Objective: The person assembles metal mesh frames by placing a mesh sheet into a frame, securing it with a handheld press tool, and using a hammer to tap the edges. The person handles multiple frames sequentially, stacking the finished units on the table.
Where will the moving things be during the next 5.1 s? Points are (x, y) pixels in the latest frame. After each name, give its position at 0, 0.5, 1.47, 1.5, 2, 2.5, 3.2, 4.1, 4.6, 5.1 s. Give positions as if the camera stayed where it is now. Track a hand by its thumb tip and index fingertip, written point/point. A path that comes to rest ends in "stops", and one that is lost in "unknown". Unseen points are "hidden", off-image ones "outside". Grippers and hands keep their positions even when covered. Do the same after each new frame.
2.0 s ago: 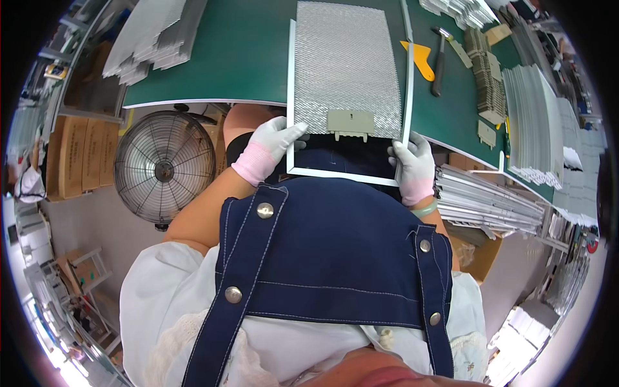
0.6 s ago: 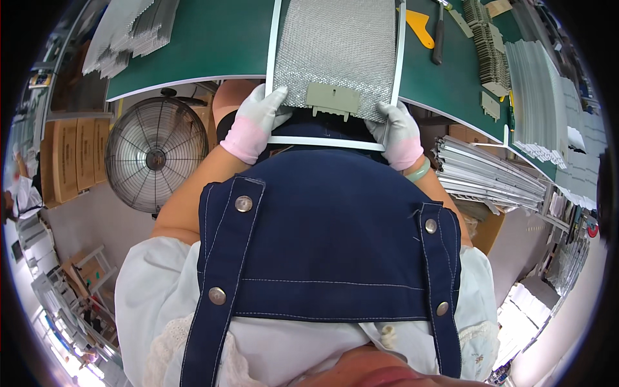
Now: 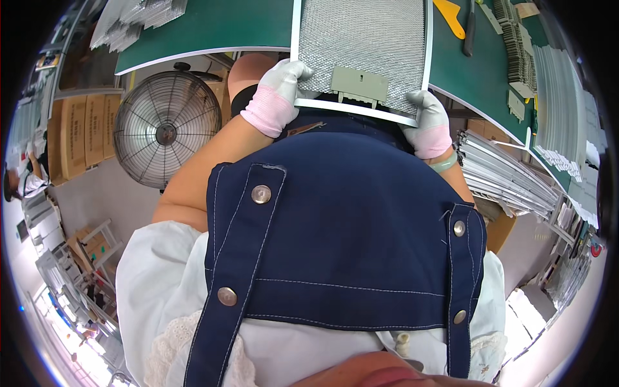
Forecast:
metal mesh panel with aluminum frame: (364, 39) (366, 45) (360, 45) (359, 44) (361, 45) (361, 43) (361, 43) (357, 46) (355, 49) (359, 39)
left hand: (307, 66)/(310, 65) (315, 68)/(322, 68) (312, 69)/(318, 67) (314, 67)/(318, 66) (313, 77)/(319, 76) (306, 81)/(307, 86) (302, 79)/(311, 79) (310, 73)/(319, 75) (306, 82)/(322, 81) (303, 55)/(312, 52)
right hand: (412, 92)/(406, 85) (410, 89)/(403, 85) (401, 92)/(394, 89) (399, 91)/(393, 88) (400, 94)/(395, 91) (402, 95)/(398, 93) (397, 96)/(390, 94) (394, 92)/(387, 81) (405, 94)/(395, 87) (416, 78)/(404, 72)

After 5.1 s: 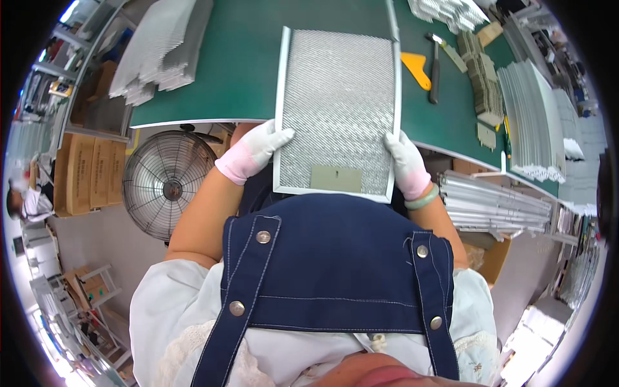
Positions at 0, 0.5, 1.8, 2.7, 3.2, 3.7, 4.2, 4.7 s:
metal mesh panel with aluminum frame: (339, 108) (346, 80) (378, 68) (364, 65) (362, 75) (381, 129) (368, 153) (350, 158)
left hand: (294, 128)/(301, 123) (289, 65)/(298, 54) (307, 18)/(304, 2) outside outside (299, 184)/(297, 186) (387, 93)/(375, 73) (325, 86)/(318, 80)
right hand: (389, 135)/(380, 131) (402, 136)/(397, 116) (456, 120)/(446, 92) (440, 120)/(433, 91) (440, 126)/(434, 97) (440, 113)/(427, 103) (416, 110)/(429, 102) (388, 101)/(403, 102)

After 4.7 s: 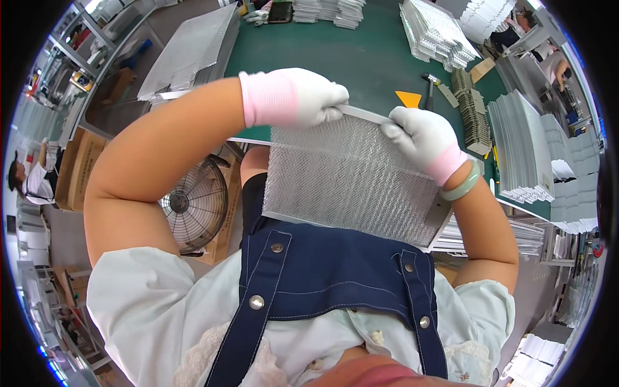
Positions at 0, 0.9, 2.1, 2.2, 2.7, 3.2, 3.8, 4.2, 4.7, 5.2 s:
metal mesh panel with aluminum frame: (352, 176) (350, 163) (369, 189) (370, 192) (369, 153) (374, 62) (372, 52) stops
left hand: (335, 116)/(329, 110) (317, 123)/(323, 83) (314, 195)/(315, 177) (314, 205)/(317, 184) (312, 132)/(312, 124) (330, 55)/(335, 38) outside stops
right hand: (384, 129)/(398, 132) (401, 132)/(410, 137) (380, 144)/(370, 135) (382, 148)/(370, 139) (381, 145)/(378, 136) (374, 141)/(374, 124) (440, 31)/(444, 24) (437, 28)/outside (429, 18)/outside (427, 28)/outside

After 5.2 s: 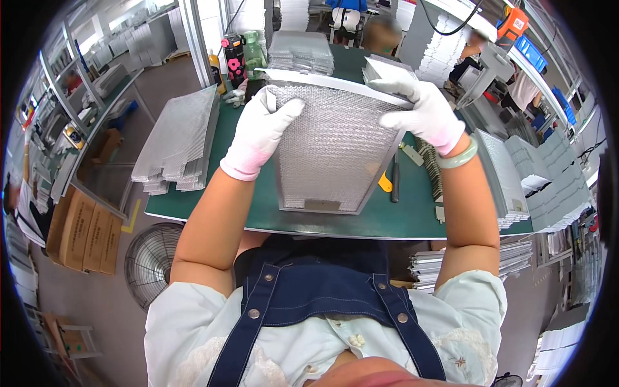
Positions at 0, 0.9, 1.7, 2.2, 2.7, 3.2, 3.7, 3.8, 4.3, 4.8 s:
metal mesh panel with aluminum frame: (331, 150) (359, 200) (363, 202) (362, 204) (352, 209) (344, 210) (412, 144) (316, 122) (339, 147) (340, 151)
small hammer with black handle: (396, 170) (396, 170) (396, 170) (396, 170) (396, 170) (396, 170) (396, 170) (396, 169) (396, 164) (427, 178)
left hand: (298, 102)/(297, 95) (328, 133)/(314, 116) (339, 147)/(330, 119) (337, 150)/(329, 120) (334, 147)/(324, 125) (327, 161)/(315, 133) (394, 128)/(410, 99) (403, 153)/(405, 128) (383, 200)/(376, 182) (387, 196)/(379, 175)
right hand: (381, 119)/(371, 85) (403, 158)/(398, 144) (409, 159)/(404, 148) (410, 163)/(405, 149) (357, 148)/(362, 135) (350, 156)/(354, 142) (447, 144)/(447, 127) (413, 176)/(416, 163) (390, 168)/(402, 166) (433, 193)/(433, 179)

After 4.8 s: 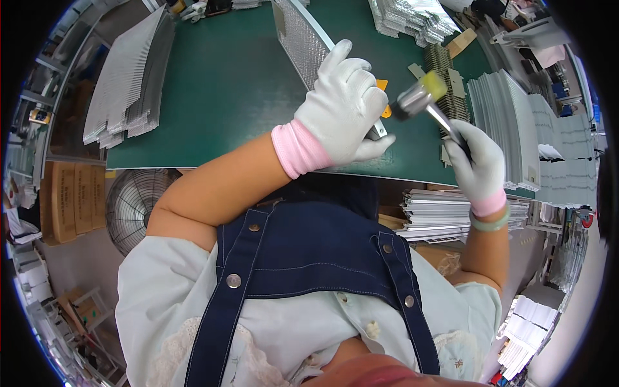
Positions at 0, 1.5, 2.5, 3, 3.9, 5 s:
metal mesh panel with aluminum frame: (315, 66) (342, 50) (349, 58) (346, 60) (339, 53) (394, 204)
small hammer with black handle: (443, 121) (436, 146) stops
gray and orange power rivet tool: (532, 35) hidden (556, 111) (475, 54) (496, 67) (512, 111)
left hand: (383, 135)/(374, 105) (388, 135)/(386, 110) (421, 136)/(427, 109) (417, 129)/(423, 100) (400, 129)/(401, 110) (345, 183)/(348, 174)

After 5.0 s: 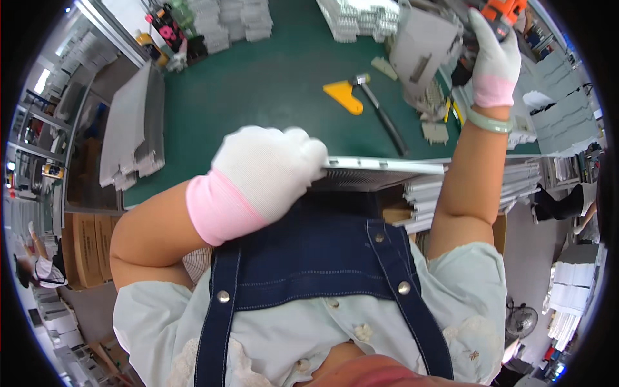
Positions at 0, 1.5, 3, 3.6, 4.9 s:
metal mesh panel with aluminum frame: (356, 174) (358, 149) (360, 153) (342, 151) (231, 101)
small hammer with black handle: (380, 112) (380, 112) (380, 112) (380, 112) (312, 16)
gray and orange power rivet tool: (440, 48) hidden (395, 40) outside outside
left hand: (306, 168)/(304, 157) (332, 132)/(344, 106) (347, 129)/(330, 117) (303, 140)/(293, 128) (187, 146)/(185, 144)

